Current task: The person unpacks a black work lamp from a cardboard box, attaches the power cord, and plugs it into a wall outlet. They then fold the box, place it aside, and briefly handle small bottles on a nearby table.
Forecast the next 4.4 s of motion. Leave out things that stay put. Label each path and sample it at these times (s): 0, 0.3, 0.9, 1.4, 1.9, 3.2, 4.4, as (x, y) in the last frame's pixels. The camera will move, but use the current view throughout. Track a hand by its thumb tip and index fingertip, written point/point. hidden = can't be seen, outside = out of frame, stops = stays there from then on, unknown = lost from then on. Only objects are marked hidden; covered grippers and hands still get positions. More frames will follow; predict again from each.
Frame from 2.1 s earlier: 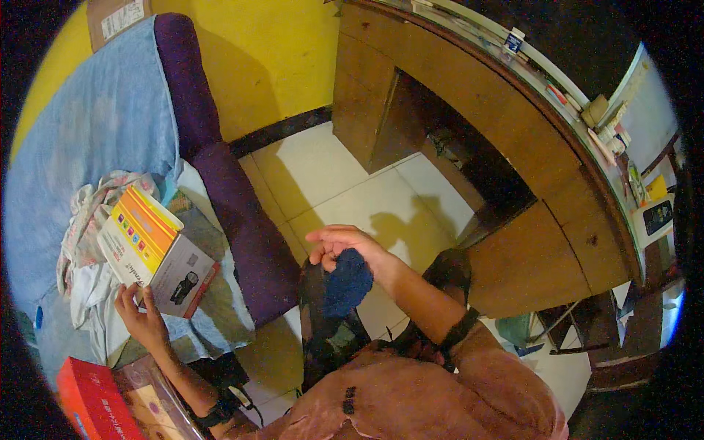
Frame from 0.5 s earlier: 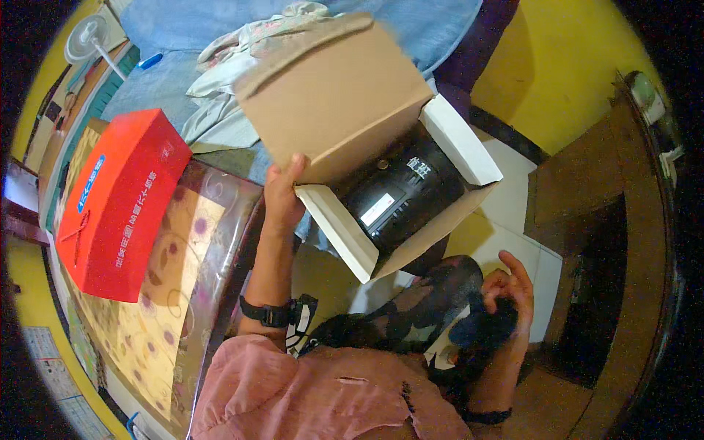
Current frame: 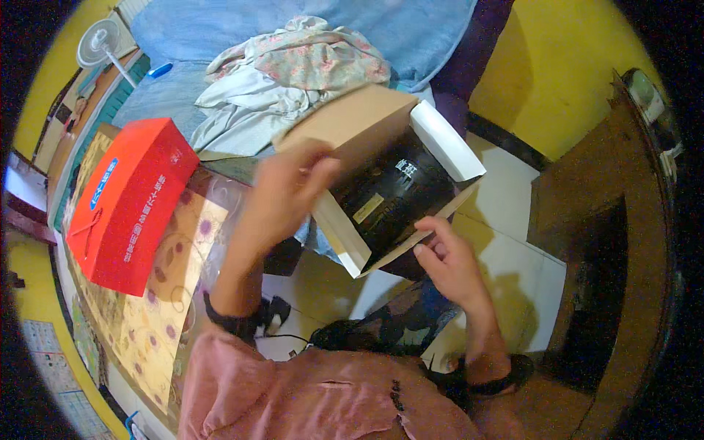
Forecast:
printed cardboard lamp box: (391, 185) (391, 193) (399, 189) (409, 198) (403, 179) (409, 155) (409, 155)
black handheld work lamp: (391, 198) (394, 198) (403, 191) (425, 188) (427, 177) (509, 82) (566, 293)
dark blue cloth: hidden hidden hidden (518, 262) (502, 231) (539, 262) (516, 373)
left hand: (330, 165)/(325, 160) (356, 194)/(350, 194) (381, 184)/(375, 174) (399, 205)/(401, 179) (400, 181)/(396, 154) (475, 77)/(459, 85) (530, 344)/(529, 318)
right hand: (419, 252)/(420, 224) (413, 260)/(418, 242) (401, 260)/(415, 242) (493, 201)/(516, 185) (490, 179)/(491, 178) (563, 202)/(564, 179) (536, 344)/(548, 337)

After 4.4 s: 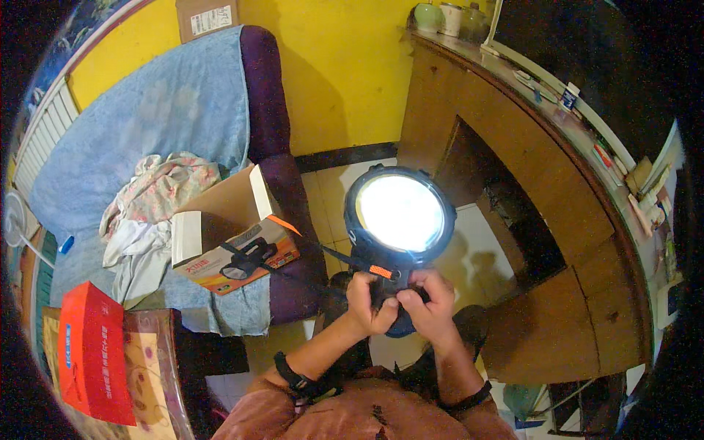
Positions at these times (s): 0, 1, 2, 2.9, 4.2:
black handheld work lamp: (396, 236) (383, 243) (394, 237) (382, 250) (368, 260)
dark blue cloth: (401, 324) (391, 336) (400, 338) (392, 338) (368, 351)
left hand: (396, 296)/(379, 278) (380, 302)/(365, 280) (398, 295)/(377, 273) (391, 291)/(377, 272) (238, 253)/(217, 226)
right hand: (398, 292)/(408, 279) (384, 299)/(393, 285) (391, 292)/(397, 283) (401, 284)/(404, 281) (362, 319)/(360, 302)

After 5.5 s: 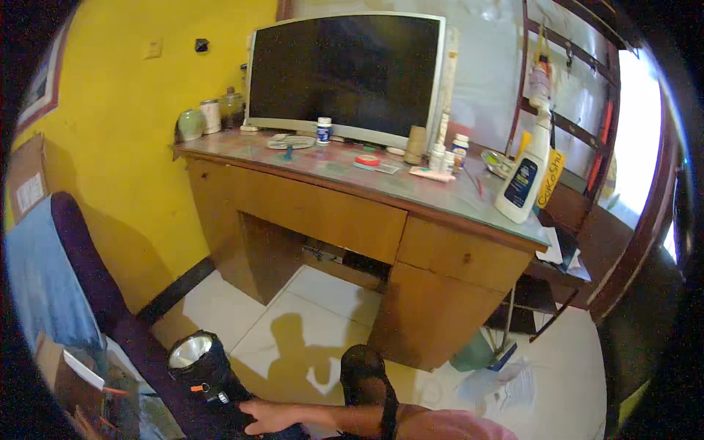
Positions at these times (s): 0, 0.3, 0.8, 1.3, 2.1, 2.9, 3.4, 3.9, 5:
black handheld work lamp: (209, 385) (208, 381) (203, 381) (201, 378) (211, 331) (224, 294) (225, 300) (222, 302) (224, 315)
dark blue cloth: hidden hidden outside (350, 301) (428, 174) stops
wide wooden desk drawer: (317, 212) (317, 212) (317, 212) (317, 212) (317, 212) (317, 212) (315, 217) (307, 232) (275, 262)
right hand: (250, 431)/(243, 416) (245, 429)/(235, 416) (247, 434)/(237, 422) (332, 266)/(330, 257) (327, 343)/(324, 334) (338, 247)/(333, 246) (332, 235)/(324, 239) (317, 259)/(309, 262) (436, 332)/(417, 331)

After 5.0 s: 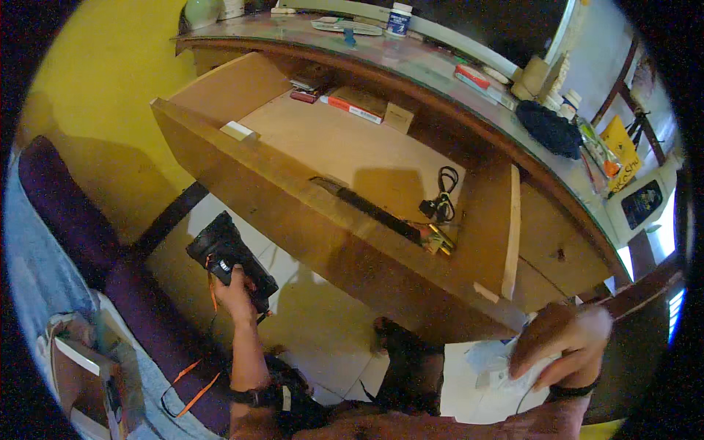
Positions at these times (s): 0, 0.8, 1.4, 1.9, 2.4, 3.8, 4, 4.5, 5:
black handheld work lamp: (231, 262) (238, 255) (210, 301) (151, 400) (171, 388) (201, 384) (228, 375) (203, 382) (206, 391)
black power cord: (442, 198) (443, 205) (562, 144) (221, 391) (213, 366) (231, 354) (258, 362) (258, 372) (264, 368)
yellow twist tie: (443, 197) (483, 177) (549, 142) (245, 368) (217, 352) (229, 340) (241, 340) (255, 357) (264, 353)
left hand: (235, 263)/(233, 265) (250, 260)/(244, 260) (216, 298)/(217, 289) (240, 424)/(218, 383) (223, 387)/(208, 373) (229, 373)/(224, 360) (237, 364)/(240, 348) (260, 390)/(248, 364) (266, 396)/(256, 373)
right hand: (537, 384)/(513, 371) (446, 228)/(436, 209) (603, 231)/(572, 135) (304, 425)/(255, 374) (296, 325)/(264, 291) (307, 380)/(281, 358) (293, 390)/(262, 366) (307, 382)/(299, 380) (307, 368)/(302, 355)

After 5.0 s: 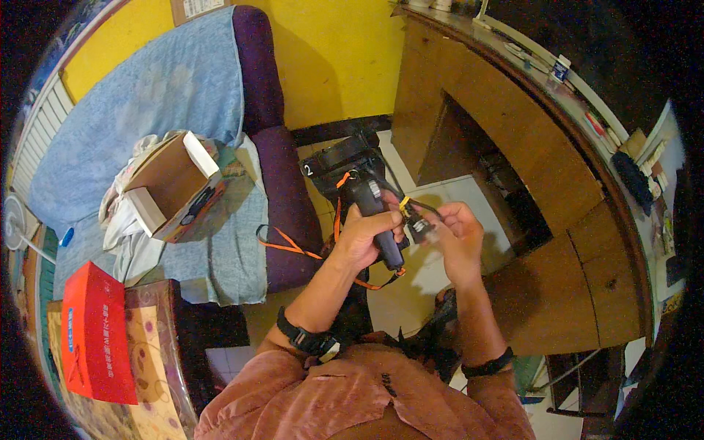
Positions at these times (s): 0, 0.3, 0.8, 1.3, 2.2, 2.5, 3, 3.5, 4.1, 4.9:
black handheld work lamp: (354, 192) (354, 194) (360, 193) (358, 194) (368, 197) (363, 204) (385, 197) (417, 204) (392, 206) (382, 206)
black power cord: (405, 205) (412, 203) (412, 215) (410, 214) (426, 209) (424, 210) (443, 217) (440, 221) (437, 226) (424, 223)
yellow twist tie: (404, 203) (417, 207) (411, 218) (409, 216) (425, 223) (427, 219) (440, 214) (440, 222) (439, 231) (429, 229)
left hand: (398, 216)/(399, 202) (402, 217)/(402, 206) (407, 219)/(399, 211) (403, 218)/(397, 207) (416, 225)/(412, 214) (414, 228)/(410, 216) (438, 234)/(431, 234) (448, 244)/(441, 234) (430, 241)/(425, 229) (416, 242)/(412, 230)
right hand: (430, 224)/(435, 210) (434, 222)/(434, 203) (429, 231)/(431, 212) (431, 229)/(430, 207) (422, 243)/(427, 219) (433, 237)/(431, 220) (453, 222)/(441, 225) (457, 232)/(454, 227) (452, 232)/(448, 235) (441, 234)/(444, 234)

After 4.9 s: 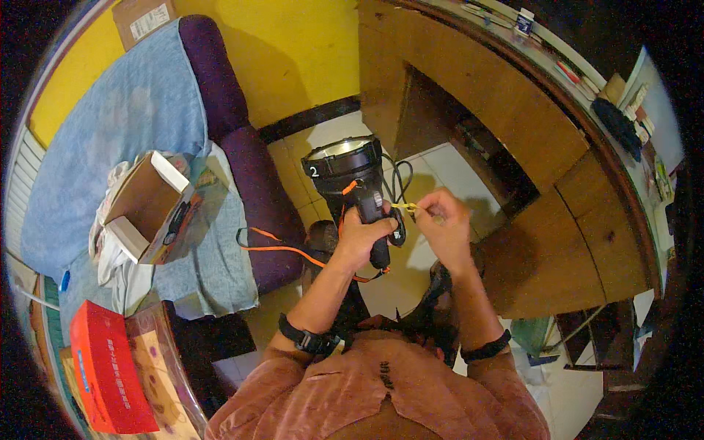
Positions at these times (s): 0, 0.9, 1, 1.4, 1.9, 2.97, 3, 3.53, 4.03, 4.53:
black handheld work lamp: (352, 189) (348, 188) (347, 185) (351, 183) (335, 178) (270, 189) (258, 187) (245, 191) (236, 205) (267, 195)
black power cord: (398, 200) (390, 212) (390, 213) (392, 214) (428, 197) (398, 231) (398, 229) (387, 192) (409, 190) (379, 276)
yellow twist tie: (405, 206) (393, 215) (393, 215) (396, 220) (431, 199) (353, 189) (352, 188) (295, 182) (290, 185) (324, 194)
left hand: (394, 221)/(387, 209) (380, 219)/(382, 207) (383, 219)/(382, 209) (389, 218)/(387, 210) (404, 215)/(396, 200) (339, 186)/(324, 168) (334, 183)/(319, 169) (280, 177)/(271, 175) (268, 183)/(260, 181) (313, 187)/(304, 181)
right hand: (418, 209)/(421, 208) (419, 226)/(413, 206) (418, 228)/(413, 208) (406, 226)/(404, 218) (435, 205)/(431, 204) (413, 244)/(410, 238) (416, 243)/(412, 238) (498, 197)/(490, 206) (591, 217)/(586, 202) (395, 225)/(400, 208)

